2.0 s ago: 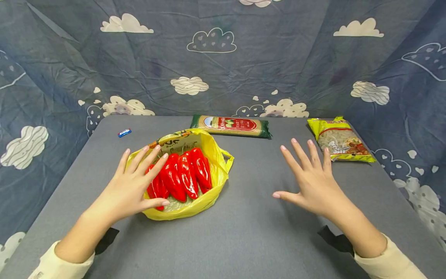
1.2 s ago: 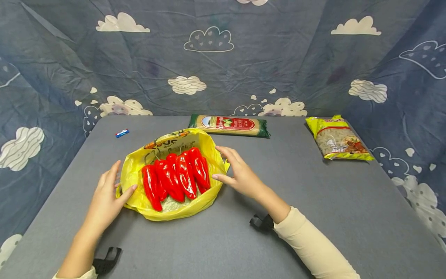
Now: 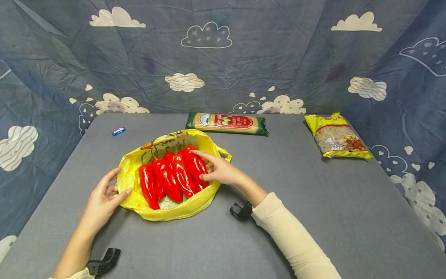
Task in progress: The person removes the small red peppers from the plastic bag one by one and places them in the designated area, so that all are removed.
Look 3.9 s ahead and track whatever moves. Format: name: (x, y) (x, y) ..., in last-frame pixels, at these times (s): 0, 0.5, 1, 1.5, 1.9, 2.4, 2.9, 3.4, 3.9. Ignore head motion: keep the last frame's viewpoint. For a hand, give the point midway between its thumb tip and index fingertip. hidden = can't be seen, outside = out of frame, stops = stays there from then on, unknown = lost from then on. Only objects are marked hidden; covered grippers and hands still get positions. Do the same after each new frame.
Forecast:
small red pepper: (196, 165) (210, 160) (249, 167) (250, 167) (252, 167) stops
right hand: (203, 164) (220, 161) (256, 166) (258, 166) (260, 160) (220, 157) (194, 170) (187, 172) (183, 175)

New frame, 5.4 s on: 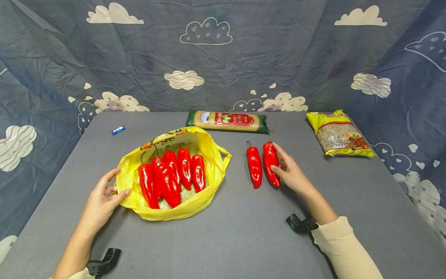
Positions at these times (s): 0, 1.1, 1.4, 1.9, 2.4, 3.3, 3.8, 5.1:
small red pepper: (168, 184) (168, 184) (168, 184) (168, 184) (168, 184) (168, 182) (175, 175) (283, 163)
right hand: (277, 155) (278, 153) (264, 146) (202, 163) (180, 176) (171, 177) (179, 166) (290, 152)

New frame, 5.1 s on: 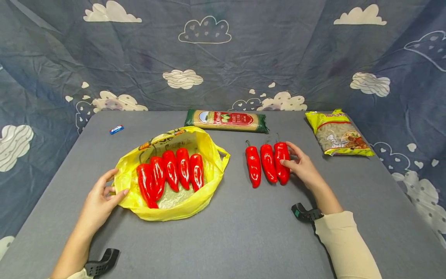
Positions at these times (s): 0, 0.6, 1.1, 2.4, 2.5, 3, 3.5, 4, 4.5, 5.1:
small red pepper: (146, 185) (146, 185) (146, 185) (146, 185) (146, 185) (145, 186) (146, 187) (147, 186) (161, 180) (247, 168)
right hand: (289, 151) (282, 155) (282, 146) (158, 180) (157, 180) (153, 182) (153, 181) (152, 180) (169, 172) (258, 161)

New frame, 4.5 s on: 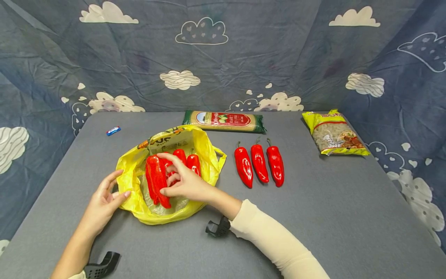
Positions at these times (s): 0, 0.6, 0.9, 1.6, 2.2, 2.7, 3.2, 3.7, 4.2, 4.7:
small red pepper: (158, 181) (245, 168) (279, 163) (292, 166) (288, 165) stops
right hand: (167, 173) (256, 161) (289, 156) (300, 159) (298, 156) (260, 146) (209, 162) (204, 163) (200, 164) (196, 165)

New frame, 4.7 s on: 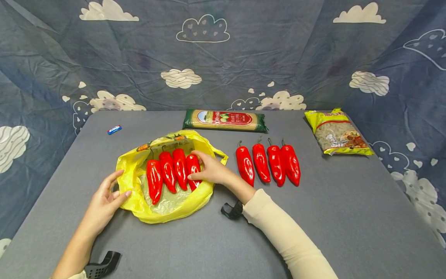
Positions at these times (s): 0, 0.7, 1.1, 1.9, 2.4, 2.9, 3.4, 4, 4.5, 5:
small red pepper: (194, 171) (195, 170) (232, 164) (262, 210) (259, 206) (258, 216) stops
right hand: (197, 164) (200, 160) (242, 156) (270, 195) (266, 193) (263, 179) (212, 160) (190, 160) (184, 165) (186, 169)

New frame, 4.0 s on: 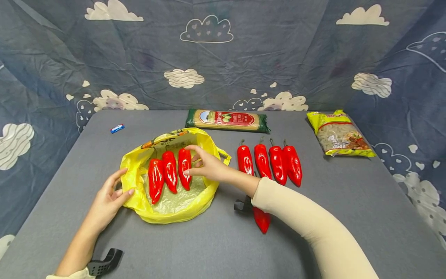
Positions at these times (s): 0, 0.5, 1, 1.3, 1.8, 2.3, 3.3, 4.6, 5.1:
small red pepper: (185, 168) (184, 168) (185, 169) (186, 169) (208, 171) (277, 186) (281, 205) (278, 188) (278, 188)
right hand: (192, 159) (186, 164) (188, 168) (189, 168) (214, 170) (284, 185) (286, 201) (211, 158) (185, 163)

